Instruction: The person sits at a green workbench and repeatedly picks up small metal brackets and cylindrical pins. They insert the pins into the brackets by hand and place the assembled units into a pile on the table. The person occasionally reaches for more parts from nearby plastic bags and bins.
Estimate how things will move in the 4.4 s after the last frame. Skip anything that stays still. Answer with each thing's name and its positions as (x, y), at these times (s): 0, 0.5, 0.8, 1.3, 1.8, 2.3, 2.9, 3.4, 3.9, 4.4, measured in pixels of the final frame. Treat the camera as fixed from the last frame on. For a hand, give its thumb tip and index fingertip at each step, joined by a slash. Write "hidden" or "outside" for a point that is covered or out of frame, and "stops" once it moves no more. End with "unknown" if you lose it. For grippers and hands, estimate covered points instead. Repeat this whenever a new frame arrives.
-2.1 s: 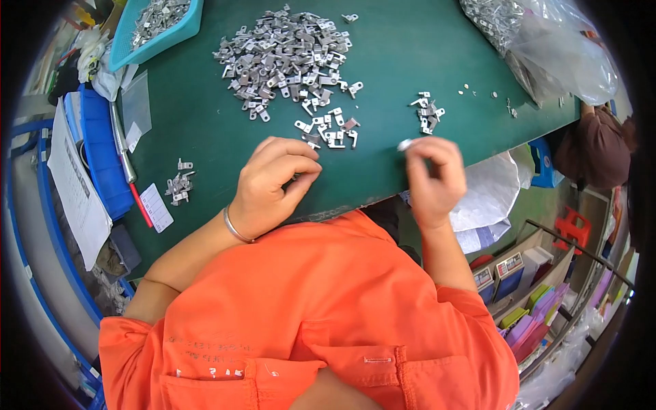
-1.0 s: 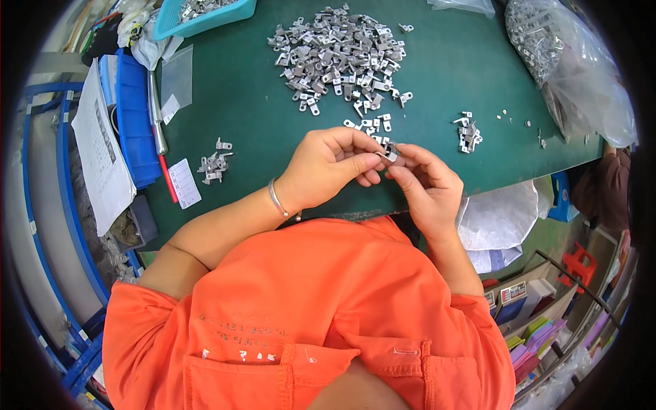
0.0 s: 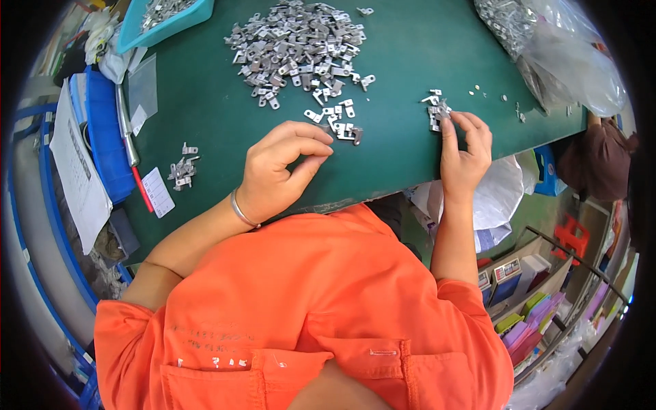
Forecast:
small metal bracket: (367, 81) (364, 93) (344, 120) (351, 136) (404, 131) (411, 107) stops
small metal bracket: hidden hidden hidden hidden (357, 135) (354, 132) (350, 151) (186, 150) hidden hidden
small metal bracket: hidden hidden hidden hidden hidden hidden hidden (355, 123) (372, 140) (363, 162)
left hand: (320, 154)/(325, 150) (315, 152)/(322, 141) (343, 139)/(344, 109) (343, 149)/(346, 134) (339, 157)/(345, 149) (311, 148)/(315, 140) (342, 153)/(348, 146) (184, 158)/(184, 152) (289, 142)/(290, 129) (350, 168)/(348, 151)
right hand: (447, 120)/(455, 114) (379, 92)/(379, 84) (357, 127)/(365, 123) (363, 145)/(368, 139) (413, 139)/(420, 147) (363, 143)/(366, 126) (356, 159)/(373, 137) (359, 126)/(361, 118) (375, 139)/(370, 123) (366, 161)/(366, 150)

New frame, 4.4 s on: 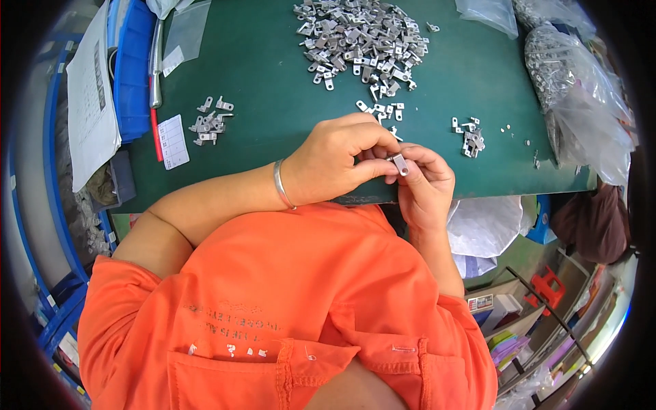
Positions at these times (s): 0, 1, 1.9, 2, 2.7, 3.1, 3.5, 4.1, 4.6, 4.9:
small metal bracket: (400, 164) (233, 95) hidden hidden hidden hidden hidden hidden hidden hidden
small metal bracket: (395, 133) (395, 132) (395, 157) (408, 149) hidden hidden hidden hidden hidden hidden
small metal bracket: hidden hidden (398, 111) (398, 111) (397, 109) (386, 133) (385, 146) hidden hidden hidden
left hand: (387, 166)/(390, 150) (227, 107)/(225, 101) (374, 164)/(381, 157) (371, 160)/(378, 154) (356, 140)/(363, 132) (370, 145)/(376, 124) (368, 151)/(377, 135) (346, 134)/(354, 120) (354, 132)/(364, 111) (351, 126)/(360, 106)
right hand: (402, 164)/(404, 153) (404, 141)/(406, 132) (412, 165)/(414, 157) (422, 160)/(423, 153) (402, 119)/(405, 113) (389, 141)/(402, 134) (392, 155)/(398, 151) (388, 132)/(394, 118) (386, 134)/(388, 117) (385, 124)/(387, 109)

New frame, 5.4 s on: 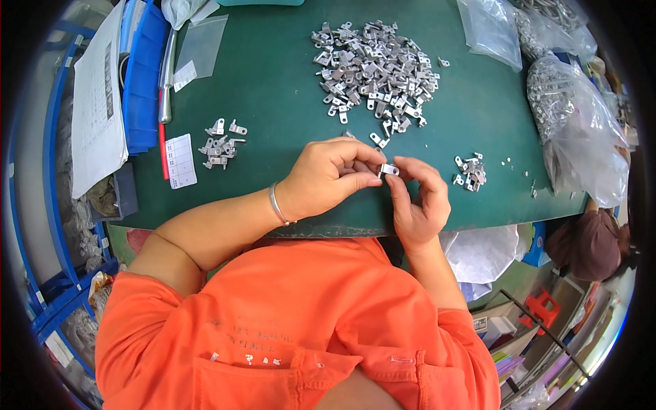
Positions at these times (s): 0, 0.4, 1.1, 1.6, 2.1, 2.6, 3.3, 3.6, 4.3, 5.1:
small metal bracket: (388, 170) (371, 183) (217, 127) (214, 129) (214, 129) (214, 129) hidden hidden hidden hidden
small metal bracket: hidden hidden (404, 176) (390, 197) (471, 181) hidden hidden hidden hidden hidden
small metal bracket: hidden (380, 158) (380, 158) (380, 158) (380, 158) (386, 163) (362, 201) (367, 197) (365, 200) (352, 202)
small metal bracket: hidden hidden hidden hidden hidden hidden hidden (471, 178) (461, 191) (366, 197)
left hand: (371, 179)/(380, 163) (366, 186)/(370, 177) (217, 139)/(215, 134) (380, 192)/(390, 187) (358, 191)/(367, 188) (363, 166)/(371, 147) (352, 190)/(359, 192) (351, 190)/(359, 191) (349, 190)/(357, 191) (348, 208)/(363, 191)
right hand: (387, 172)/(403, 163) (373, 192)/(378, 183) (407, 182)/(409, 163) (399, 203)/(398, 182) (468, 189)/(470, 185) (383, 174)/(393, 167) (396, 197)/(404, 188) (469, 183)/(474, 180) (457, 201)/(460, 198) (368, 206)/(371, 199)

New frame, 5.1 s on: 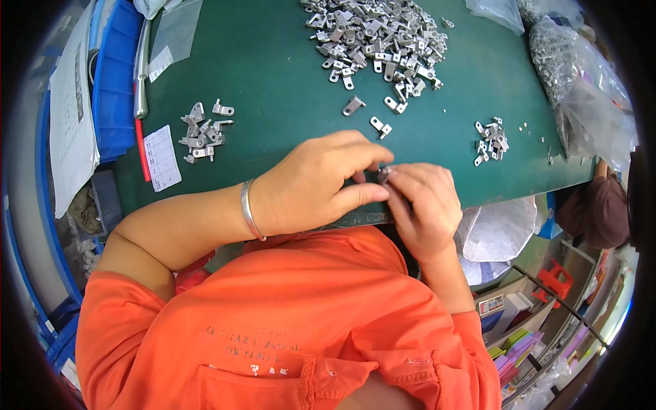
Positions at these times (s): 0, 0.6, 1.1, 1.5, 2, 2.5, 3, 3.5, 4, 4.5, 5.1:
small metal bracket: (384, 174) (391, 149) (387, 161) (287, 98) hidden hidden hidden hidden hidden hidden hidden
small metal bracket: (354, 106) (354, 106) (354, 106) (351, 106) (372, 127) (367, 173) (362, 167) stops
small metal bracket: hidden (395, 105) (395, 105) (395, 105) (395, 105) (396, 105) (379, 153) (367, 176) stops
small metal bracket: hidden hidden hidden hidden hidden hidden hidden (409, 104) (392, 131) (378, 145) (380, 149)
left hand: (365, 189)/(381, 167) (372, 171)/(374, 145) (367, 163)/(371, 155) (271, 110)/(272, 103) (352, 129)/(358, 121) (357, 173)/(363, 169) (366, 154)/(371, 141) (356, 165)/(367, 165) (353, 138)/(368, 120) (358, 154)/(365, 150) (360, 164)/(383, 146)
right hand: (387, 185)/(391, 175) (390, 157)/(400, 147) (389, 169)/(396, 149) (381, 125)/(365, 104) (376, 141)/(392, 111) (408, 125)/(411, 111) (384, 160)/(396, 137) (412, 115)/(415, 106) (405, 130)/(399, 130) (396, 139)/(404, 129) (435, 116)/(418, 110)

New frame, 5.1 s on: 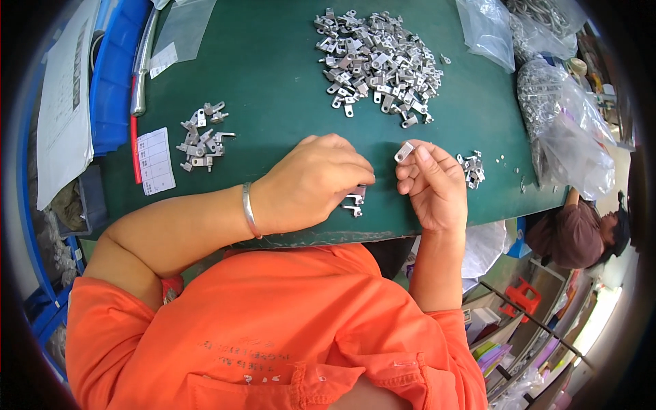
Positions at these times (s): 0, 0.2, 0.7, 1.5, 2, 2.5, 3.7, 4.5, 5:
small metal bracket: (404, 152) (400, 156) (358, 191) hidden hidden hidden hidden hidden hidden
small metal bracket: hidden hidden (413, 124) (370, 174) (354, 172) hidden hidden (348, 170) (348, 170)
small metal bracket: hidden hidden hidden hidden (392, 109) (374, 156) (370, 164) (198, 117) hidden
small metal bracket: hidden hidden hidden hidden hidden (394, 118) (394, 118) (401, 129) (376, 162)
left hand: (349, 186)/(373, 172) (363, 183)/(374, 161) (343, 183)/(359, 186) (361, 169)/(368, 163) (349, 172)/(360, 160) (355, 166)/(365, 153) (354, 166)/(362, 153) (187, 118)/(190, 111) (353, 159)/(357, 151)
right hand: (423, 147)/(407, 140) (410, 164)/(403, 151) (412, 129)/(424, 116) (379, 178)/(384, 173) (400, 118)/(398, 112) (382, 167)/(384, 159) (372, 172)/(376, 166) (409, 133)/(406, 138) (389, 162)/(395, 156)

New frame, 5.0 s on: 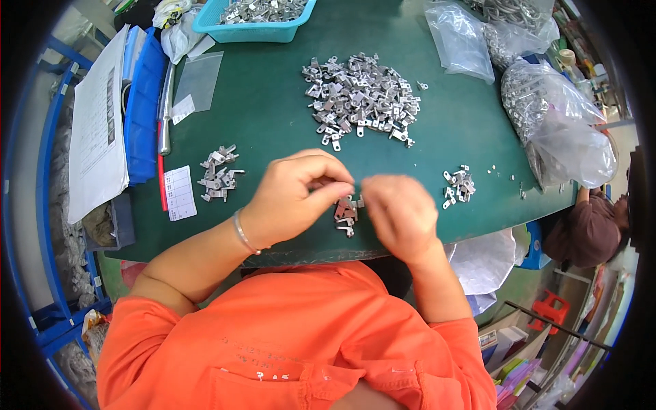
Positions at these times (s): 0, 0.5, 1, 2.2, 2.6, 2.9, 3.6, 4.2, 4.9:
small metal bracket: (357, 186) (238, 150) hidden hidden hidden hidden hidden hidden hidden
small metal bracket: hidden (396, 141) (350, 170) (333, 166) (226, 152) hidden hidden hidden hidden
left hand: (340, 186)/(343, 179) (240, 153)/(240, 147) (334, 173)/(335, 162) (323, 163)/(326, 152) (219, 155)/(220, 147) (295, 151)/(297, 141) (355, 229)/(362, 199) (353, 248)/(370, 213) (353, 173)/(346, 167)
right hand: (374, 186)/(377, 180) (402, 144)/(405, 138) (374, 173)/(378, 161) (380, 170)/(377, 161) (383, 138)/(378, 127) (367, 110)/(360, 104) (359, 149)/(364, 144) (368, 150)/(367, 143) (335, 227)/(351, 227)

